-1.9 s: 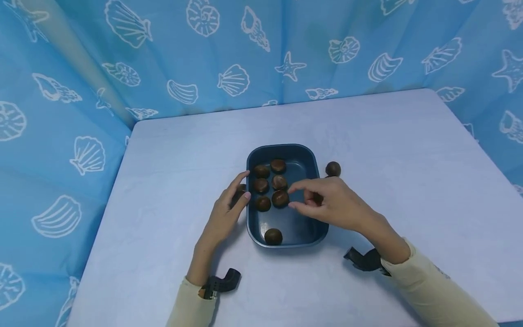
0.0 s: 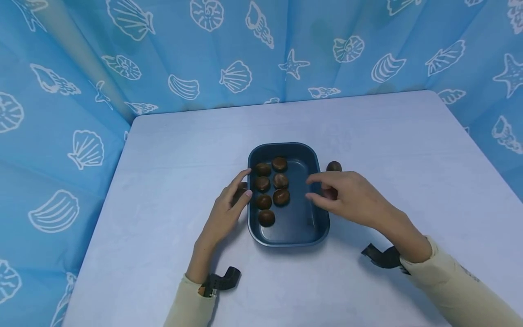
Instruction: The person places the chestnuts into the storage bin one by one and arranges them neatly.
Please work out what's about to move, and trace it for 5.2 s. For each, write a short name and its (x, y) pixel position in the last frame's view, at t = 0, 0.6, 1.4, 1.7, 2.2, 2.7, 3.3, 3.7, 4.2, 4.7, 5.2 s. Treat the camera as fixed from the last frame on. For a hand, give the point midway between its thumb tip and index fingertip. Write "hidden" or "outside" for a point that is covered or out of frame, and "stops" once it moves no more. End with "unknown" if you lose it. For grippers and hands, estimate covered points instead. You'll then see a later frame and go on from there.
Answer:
brown chestnut: (339, 196) (339, 196) (339, 196) (339, 197) (348, 187) (333, 184) (304, 193) (290, 200) (284, 209) stops
right hand: (310, 192) (343, 194) (343, 199) (343, 200) (350, 194) (338, 190) (308, 197) (295, 203) (289, 210) (290, 214) (292, 216)

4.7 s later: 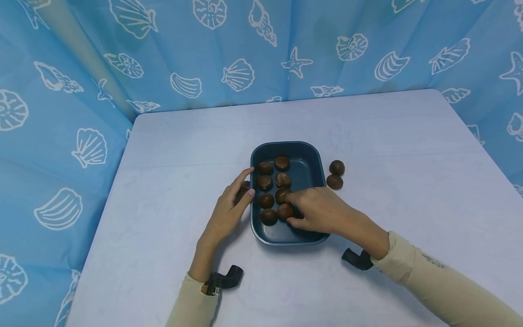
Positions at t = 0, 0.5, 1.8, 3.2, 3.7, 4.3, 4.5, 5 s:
brown chestnut: (334, 182) (334, 182) (336, 184) (343, 184) (331, 191) (306, 205) (299, 211) (285, 220)
right hand: (292, 213) (294, 215) (344, 185) (347, 187) (335, 193) (309, 206) (303, 210) (290, 219)

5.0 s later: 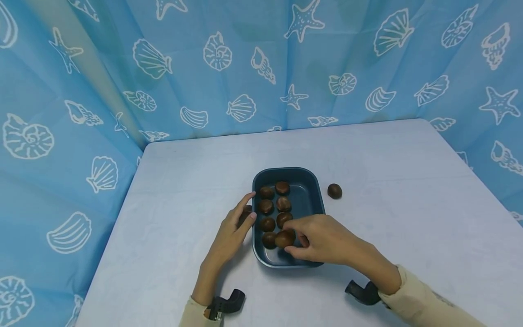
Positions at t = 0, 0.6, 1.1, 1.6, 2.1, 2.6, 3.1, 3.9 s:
brown chestnut: (284, 239) (275, 248) (273, 252) stops
right hand: (289, 238) (278, 246) (276, 250) (277, 242) (302, 214) (333, 192) (338, 189) (338, 192)

